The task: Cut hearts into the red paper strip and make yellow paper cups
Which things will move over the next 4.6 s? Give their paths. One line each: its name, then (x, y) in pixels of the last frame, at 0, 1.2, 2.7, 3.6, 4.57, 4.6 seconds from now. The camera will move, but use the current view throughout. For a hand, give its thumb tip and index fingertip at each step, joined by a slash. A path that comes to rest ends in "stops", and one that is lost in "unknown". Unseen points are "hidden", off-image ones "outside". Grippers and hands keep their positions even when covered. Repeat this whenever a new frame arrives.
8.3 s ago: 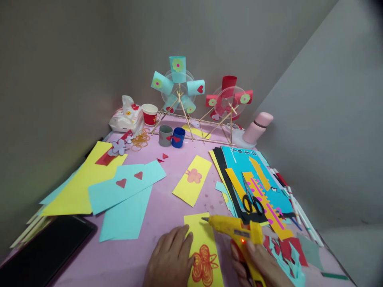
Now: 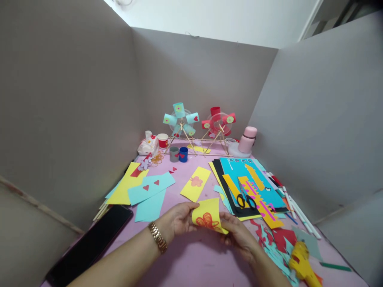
yellow paper strip with orange butterfly drawing: (208, 217) (220, 249) (219, 249) (219, 244) (215, 229) (215, 230)
left hand: (203, 199)/(206, 206) (214, 227)/(212, 242) (208, 228)/(209, 233) (210, 222)/(206, 237) (206, 217)/(211, 226) (206, 218)/(211, 226)
right hand: (215, 219)/(214, 219) (245, 239)/(225, 228) (236, 241)/(221, 232) (243, 238)/(225, 227) (230, 218)/(232, 237) (229, 218)/(233, 237)

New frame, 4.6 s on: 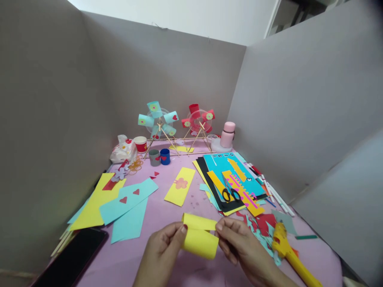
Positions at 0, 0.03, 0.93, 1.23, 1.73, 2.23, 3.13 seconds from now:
yellow paper strip with orange butterfly drawing: (200, 236) (200, 237) (202, 237) (207, 251) (210, 256) (210, 257) (209, 251)
left hand: (190, 226)/(197, 233) (190, 226)/(197, 233) (177, 220)/(174, 229) (200, 224)/(203, 227) (200, 232)/(196, 244) (203, 232)/(197, 243) (194, 223)/(193, 220)
right hand: (214, 221)/(219, 240) (213, 221)/(220, 239) (213, 217)/(212, 230) (211, 225)/(211, 238) (206, 237)/(209, 244) (206, 238)/(207, 245) (206, 228)/(210, 241)

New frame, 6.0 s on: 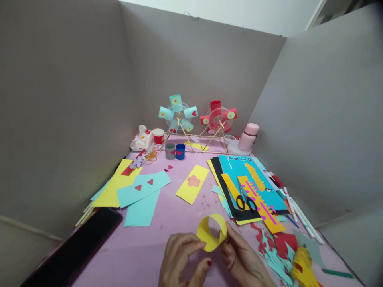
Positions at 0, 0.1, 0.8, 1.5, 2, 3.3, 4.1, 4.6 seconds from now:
yellow paper strip with orange butterfly drawing: (212, 232) (211, 232) (207, 233) (213, 252) (212, 268) (207, 257) (204, 244) (204, 256)
right hand: (227, 225)/(224, 228) (224, 227)/(221, 230) (216, 236)/(212, 240) (219, 268)/(215, 260) (225, 277)/(222, 275) (219, 257)/(222, 267) (207, 260)/(207, 254) (221, 244)/(216, 263)

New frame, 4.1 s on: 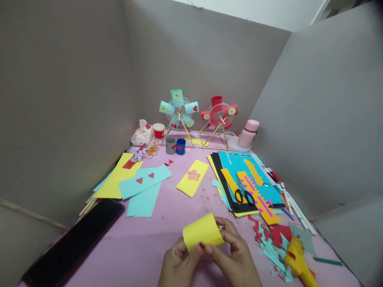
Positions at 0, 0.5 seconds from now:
yellow paper strip with orange butterfly drawing: (203, 233) (203, 243)
right hand: (206, 247)/(206, 242) (220, 232)/(215, 250)

